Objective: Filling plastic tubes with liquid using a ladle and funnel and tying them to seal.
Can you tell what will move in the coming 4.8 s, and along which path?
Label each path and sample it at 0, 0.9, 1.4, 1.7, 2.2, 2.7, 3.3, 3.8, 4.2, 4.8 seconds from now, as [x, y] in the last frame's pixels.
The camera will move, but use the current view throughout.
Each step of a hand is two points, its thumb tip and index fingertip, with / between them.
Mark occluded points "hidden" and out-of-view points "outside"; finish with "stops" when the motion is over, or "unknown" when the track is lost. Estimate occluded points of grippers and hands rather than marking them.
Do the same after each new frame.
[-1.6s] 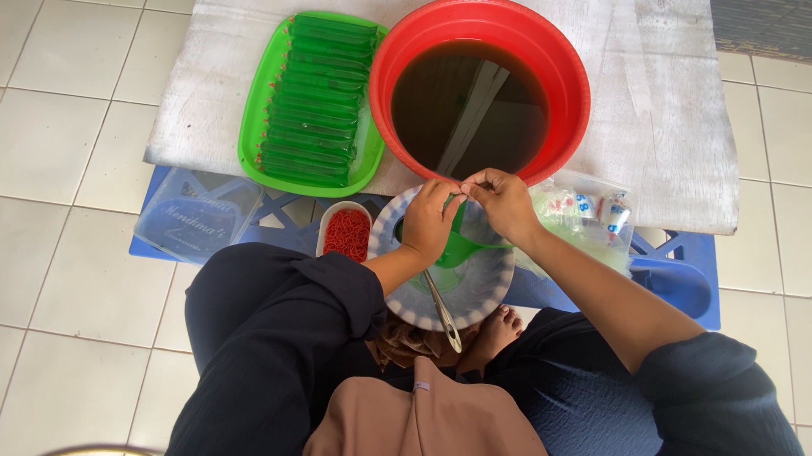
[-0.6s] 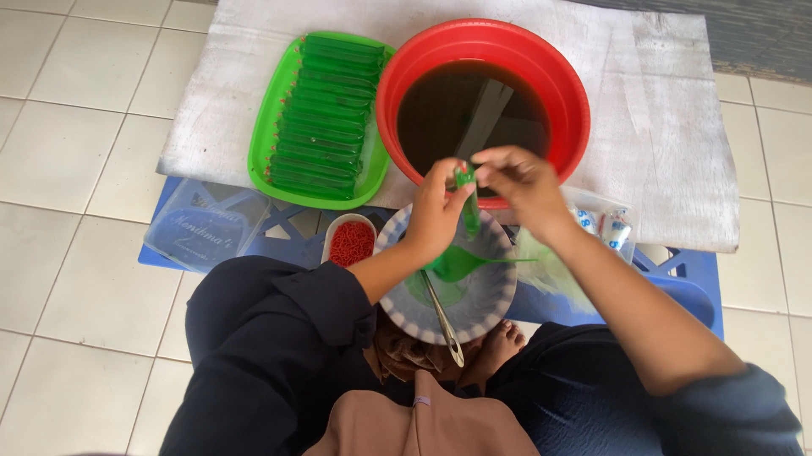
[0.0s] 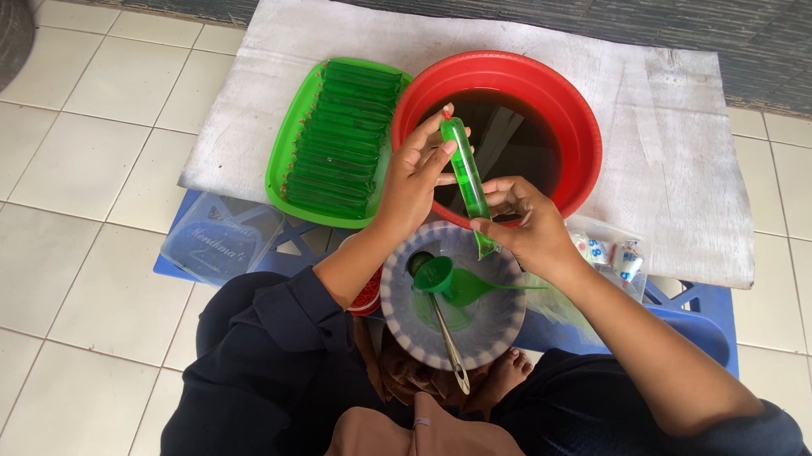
tied plastic tube of green liquid: [468, 181] [346, 110] [361, 111] [365, 112] hidden hidden hidden hidden hidden hidden
clear plastic tube sleeve: hidden hidden hidden hidden hidden hidden hidden hidden [615, 261] [556, 251]
left hand: [453, 144]/[453, 113] [317, 127]/[356, 134] [360, 99]/[353, 116] [361, 97]/[362, 114] [423, 54]/[419, 56] [539, 220]/[532, 217] [483, 253]/[478, 243] [484, 257]/[481, 249] [482, 249]/[476, 240] [525, 258]/[532, 227]
right hand: [471, 227]/[482, 187] [561, 176]/[561, 161] [551, 177]/[549, 164] [550, 177]/[547, 162] [596, 193]/[590, 184] [612, 267]/[594, 270] [591, 325]/[606, 315] [600, 281]/[609, 280] [640, 258]/[636, 251] [575, 258]/[566, 231]

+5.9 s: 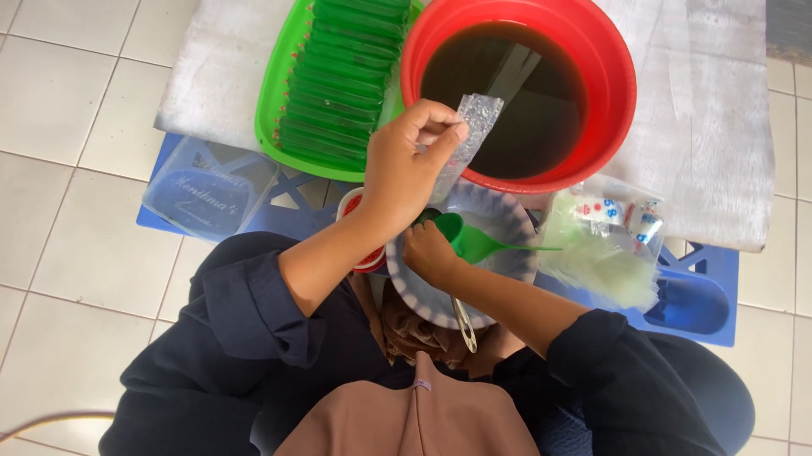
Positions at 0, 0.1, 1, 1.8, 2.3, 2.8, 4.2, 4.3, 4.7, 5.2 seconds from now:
clear plastic tube sleeve: [462, 147] [460, 148] [487, 165] [480, 176] [460, 190] [448, 187] [449, 194] [452, 198] [461, 203] [463, 195]
green plastic funnel: [448, 231] [454, 229] [594, 99] [540, 128] [495, 134] [485, 127] [488, 141] [491, 147] [503, 148] [502, 147]
green plastic ladle: [483, 244] [483, 244] [483, 244] [483, 244] [483, 244] [492, 247] [512, 128] [515, 114] [559, 93] [552, 106]
left hand: [463, 128]/[460, 124] [466, 130]/[459, 127] [496, 172]/[481, 174] [512, 173]/[502, 149] [481, 163]/[482, 156] [465, 155]/[468, 145] [478, 172]/[475, 155] [480, 177]/[477, 161] [491, 184]/[489, 170] [480, 173]/[487, 157]
right hand: [424, 244]/[419, 250] [427, 241]/[425, 248] [639, 110]/[650, 115] [547, 168]/[550, 173] [542, 201]/[544, 196] [529, 229]/[526, 233] [544, 138]/[544, 146] [559, 126]/[558, 135] [621, 104]/[621, 119] [614, 128]/[619, 119]

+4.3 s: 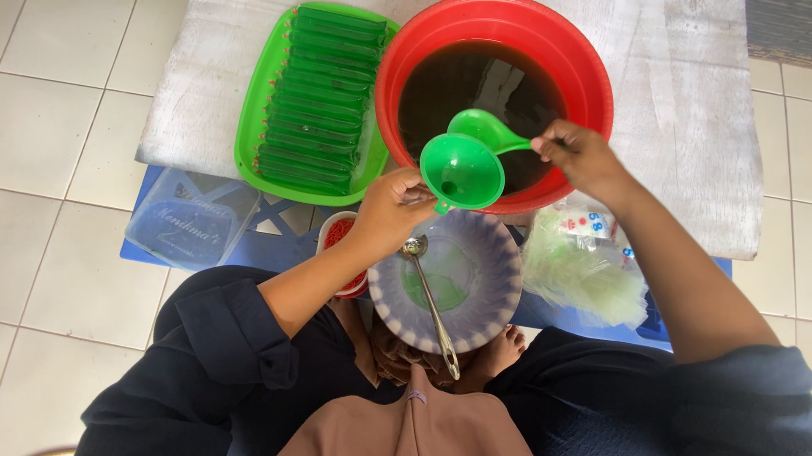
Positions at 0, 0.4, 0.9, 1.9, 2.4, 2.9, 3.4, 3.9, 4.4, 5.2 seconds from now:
clear plastic tube sleeve: [426, 223] [437, 228] [438, 219] [429, 217] [425, 217] [430, 218] [442, 217] [439, 213] [434, 210] [424, 209]
green plastic funnel: [462, 172] [474, 172] [474, 170] [465, 167] [463, 168] [465, 173] [475, 168] [470, 164] [468, 160] [461, 155]
green plastic ladle: [491, 133] [527, 118] [517, 137] [502, 148] [510, 175] [491, 137] [515, 121] [513, 133] [502, 150] [510, 171]
left hand: [454, 202]/[450, 185] [465, 207]/[464, 193] [455, 196]/[461, 180] [454, 194]/[448, 181] [451, 197]/[445, 183] [454, 200]/[447, 182] [454, 194]/[464, 178] [450, 189]/[459, 175] [446, 189]/[453, 172] [443, 186]/[442, 172]
right hand: [536, 143]/[537, 152] [589, 125]/[591, 138] [579, 152]/[585, 143] [530, 160]/[534, 152] [512, 177]/[511, 177] [534, 149]/[531, 151] [581, 132]/[577, 133] [576, 150]/[577, 136] [568, 149]/[572, 139] [514, 175]/[512, 175]

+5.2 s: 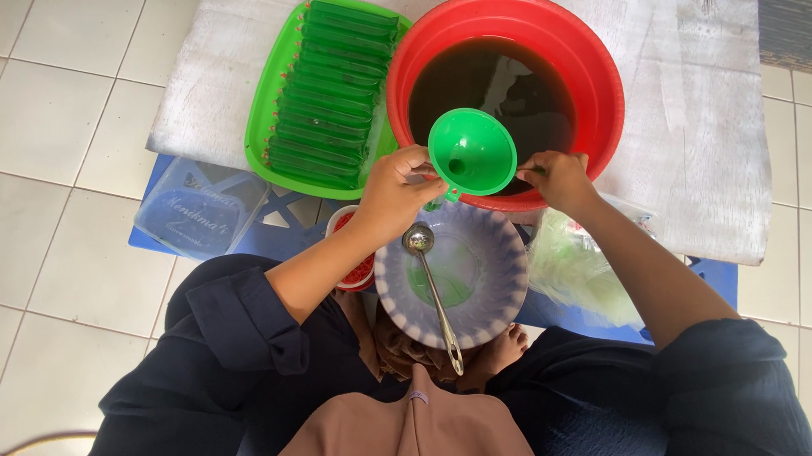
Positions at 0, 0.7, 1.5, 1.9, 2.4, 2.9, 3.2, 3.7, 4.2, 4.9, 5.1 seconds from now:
green plastic funnel: [472, 152] [480, 171] [486, 175] [483, 169] [477, 158] [475, 157] [474, 158] [477, 163] [481, 170] [479, 161] [477, 161]
green plastic ladle: [519, 170] [509, 130] [522, 137] [516, 137] [514, 140] [524, 149] [518, 146] [506, 140] [543, 100] [521, 123] [518, 124]
left hand: [454, 183]/[452, 168] [462, 195]/[458, 179] [461, 196]/[466, 184] [460, 192]/[464, 179] [451, 186]/[460, 175] [456, 183]/[456, 172] [453, 183]/[453, 172] [458, 187]/[453, 178] [458, 199]/[464, 186] [454, 187]/[460, 176] [454, 187]/[461, 174]
right hand: [522, 175]/[520, 175] [553, 145]/[553, 145] [598, 151]/[594, 142] [585, 163]/[592, 144] [583, 150]/[597, 141] [537, 160]/[540, 152] [520, 177]/[520, 176] [536, 152]/[533, 152] [609, 121]/[608, 122] [591, 145]/[594, 132] [585, 151]/[591, 136]

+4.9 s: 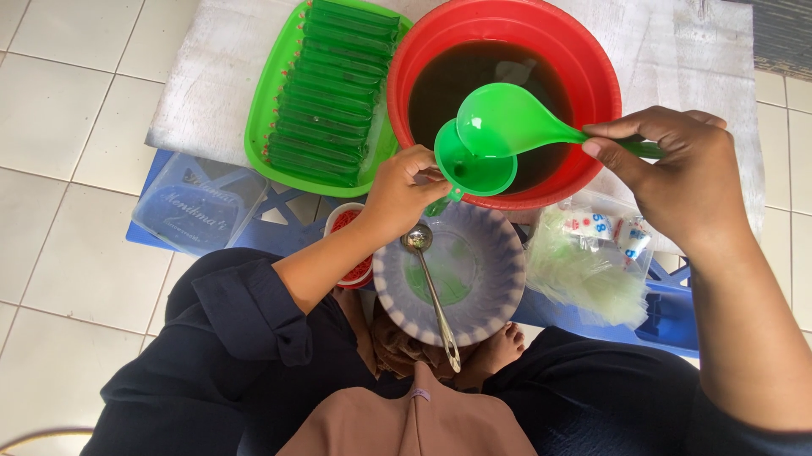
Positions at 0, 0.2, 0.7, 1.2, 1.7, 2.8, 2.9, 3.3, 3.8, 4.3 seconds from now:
clear plastic tube sleeve: [438, 205] [437, 204] [435, 201] [430, 203] [429, 203] [436, 203] [436, 202] [435, 201] [435, 198] [439, 185]
green plastic funnel: [476, 160] [474, 160] [470, 154] [467, 152] [466, 153] [472, 156] [472, 157] [471, 156] [468, 150] [461, 128]
green plastic ladle: [518, 122] [515, 123] [513, 115] [517, 160] [514, 173] [525, 119] [518, 124] [514, 126] [513, 132] [577, 95]
left hand: [451, 186]/[457, 174] [451, 186]/[458, 173] [445, 181]/[454, 169] [448, 179]/[447, 167] [447, 180]/[445, 169] [450, 181]/[459, 170] [449, 179]/[459, 169] [450, 178]/[458, 167] [450, 176]/[457, 165] [452, 166]/[453, 154]
right hand: [586, 144]/[590, 132] [580, 150]/[586, 135] [585, 129]/[599, 130] [528, 167]/[530, 161] [518, 173]/[515, 173] [602, 135]/[603, 131] [597, 140]/[598, 132] [586, 145]/[591, 135] [580, 153]/[586, 146] [639, 139]/[645, 138]

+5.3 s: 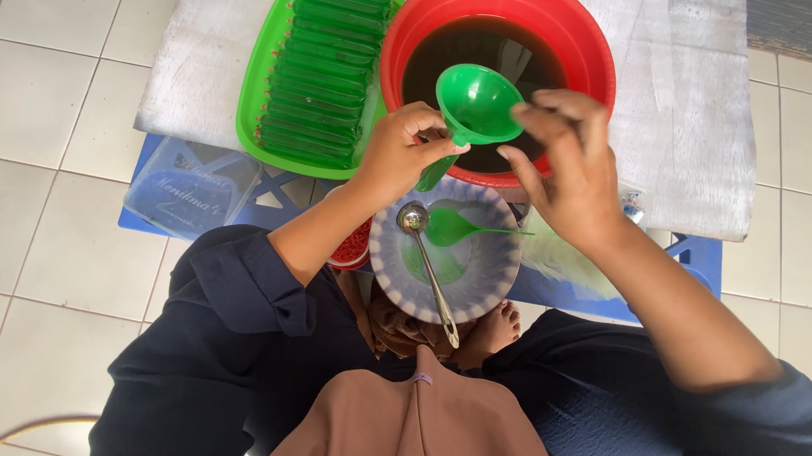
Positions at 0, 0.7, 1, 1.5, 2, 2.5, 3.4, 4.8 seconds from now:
clear plastic tube sleeve: [436, 170] [443, 165] [445, 167] [463, 174] [475, 178] [475, 159] [485, 165] [452, 185]
green plastic funnel: [480, 105] [451, 224] [414, 230] stops
left hand: [466, 145]/[459, 133] [467, 142]/[465, 134] [468, 141]/[467, 132] [483, 136]/[479, 116] [506, 148]/[506, 137] [505, 107]/[495, 110] [497, 81]/[489, 87] [504, 113]/[501, 121]
right hand: [507, 142]/[525, 112] [482, 221]/[478, 216] [477, 171]/[479, 146] [476, 150]/[482, 130] [495, 137]/[506, 133] [471, 154]/[488, 139] [487, 142]/[484, 129] [499, 99]/[498, 100]

